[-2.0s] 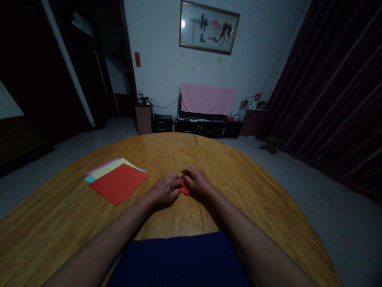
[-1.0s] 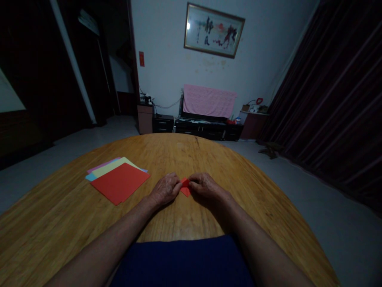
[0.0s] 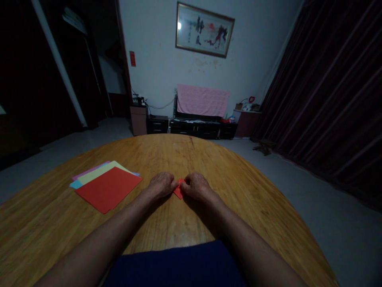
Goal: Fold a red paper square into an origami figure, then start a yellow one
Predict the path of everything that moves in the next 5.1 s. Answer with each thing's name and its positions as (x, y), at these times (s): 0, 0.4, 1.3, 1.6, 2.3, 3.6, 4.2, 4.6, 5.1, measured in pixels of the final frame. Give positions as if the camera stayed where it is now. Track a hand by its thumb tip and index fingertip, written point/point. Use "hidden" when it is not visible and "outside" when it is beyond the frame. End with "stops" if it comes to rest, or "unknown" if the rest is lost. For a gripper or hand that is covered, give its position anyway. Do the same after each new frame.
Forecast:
small folded red origami paper: (179, 189) (179, 190) (178, 182) (179, 182) (179, 183) (177, 175) (176, 174) (176, 175) (179, 177)
left hand: (177, 183)/(172, 188) (175, 182)/(171, 186) (179, 177)/(179, 182) (180, 177)/(180, 181) (180, 177)/(179, 181) (174, 168)/(174, 169) (173, 166)/(173, 167) (173, 166)/(174, 168) (180, 175)/(181, 173)
right hand: (183, 184)/(185, 188) (182, 185)/(183, 182) (179, 176)/(180, 175) (180, 175)/(181, 174) (179, 175)/(181, 176) (178, 173)/(173, 172) (180, 172)/(174, 171) (182, 171)/(178, 177) (178, 173)/(178, 173)

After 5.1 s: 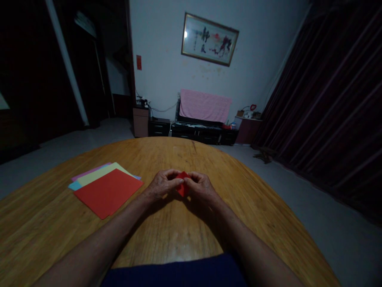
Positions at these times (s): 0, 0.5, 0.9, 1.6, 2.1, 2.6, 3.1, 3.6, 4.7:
left hand: (185, 181)/(185, 178) (182, 177)/(182, 178) (182, 177)/(183, 178) (184, 182)/(183, 185) (182, 190)/(184, 192) (182, 193)/(182, 195) (180, 189)/(180, 192) (180, 183)/(182, 181) (180, 179)/(177, 177)
right hand: (183, 179)/(183, 179) (184, 175)/(183, 175) (186, 175)/(184, 175) (184, 178)/(184, 177) (184, 185)/(184, 183) (183, 188)/(184, 184) (186, 186)/(186, 182) (186, 179)/(186, 174) (186, 181)/(186, 168)

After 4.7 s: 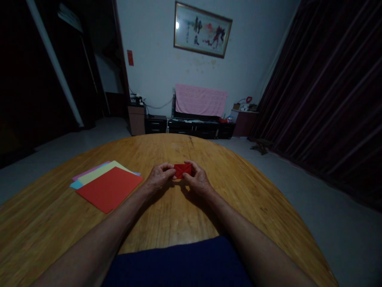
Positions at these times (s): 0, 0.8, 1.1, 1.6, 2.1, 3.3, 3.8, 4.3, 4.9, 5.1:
small folded red origami paper: (182, 170) (181, 184) stops
left hand: (178, 172)/(175, 170) (174, 185)/(175, 187) (176, 188)/(175, 191) (179, 184)/(176, 190) (178, 183)/(174, 188) (176, 182)/(173, 187) stops
right hand: (184, 174)/(183, 162) (188, 188)/(183, 187) (191, 190)/(187, 190) (189, 183)/(188, 187) (186, 183)/(187, 189) (187, 178)/(186, 185) (191, 179)/(191, 184) (189, 181)/(189, 183) stops

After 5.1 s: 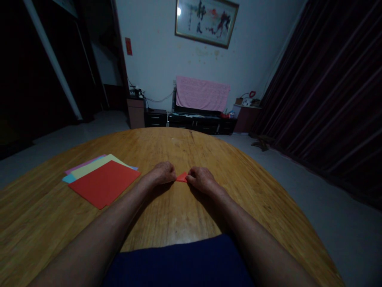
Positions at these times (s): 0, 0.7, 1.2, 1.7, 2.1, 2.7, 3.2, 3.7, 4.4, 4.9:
left hand: (173, 179)/(172, 180) (181, 177)/(181, 180) (181, 178)/(182, 181) (181, 178)/(182, 181) (181, 179)/(182, 181) (184, 179)/(183, 180) (182, 179)/(183, 180) (180, 179)/(183, 178) (175, 179)/(180, 178) (175, 179)/(180, 176)
right hand: (189, 177)/(189, 179) (190, 177)/(189, 179) (194, 180)/(196, 184) (195, 182)/(195, 185) (195, 182)/(195, 185) (189, 179)/(190, 184) (187, 180)/(190, 181) (191, 181)/(194, 182) (185, 181)/(189, 178) (185, 181)/(185, 175)

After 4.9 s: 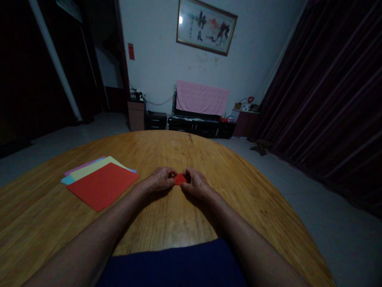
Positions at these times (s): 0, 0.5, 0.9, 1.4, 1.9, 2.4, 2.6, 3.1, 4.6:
small folded red origami paper: (180, 179) (178, 178) (179, 169) (181, 168) (180, 170) (179, 175) (178, 175) (178, 170) (181, 167)
left hand: (173, 182)/(178, 179) (179, 182)/(183, 173) (179, 170)/(181, 165) (182, 169)/(184, 160) (184, 168)/(181, 165) (183, 167)/(181, 166) (182, 167)/(181, 166) (180, 170)/(182, 166) (179, 171)/(182, 166)
right hand: (183, 184)/(183, 178) (182, 180)/(181, 175) (182, 170)/(184, 162) (182, 167)/(181, 162) (180, 171)/(180, 166) (178, 172)/(175, 169) (179, 171)/(175, 170) (177, 172)/(176, 167) (183, 170)/(179, 161)

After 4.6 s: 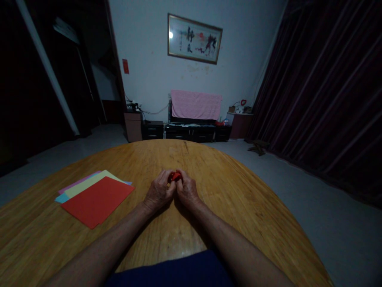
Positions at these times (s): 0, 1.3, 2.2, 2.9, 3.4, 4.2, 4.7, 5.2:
right hand: (177, 179)/(173, 170) (179, 180)/(177, 172) (178, 178)/(178, 171) (172, 175)/(167, 173) (172, 179)/(171, 174) (170, 182)/(171, 176) (168, 185)/(169, 178) (167, 184)/(167, 184)

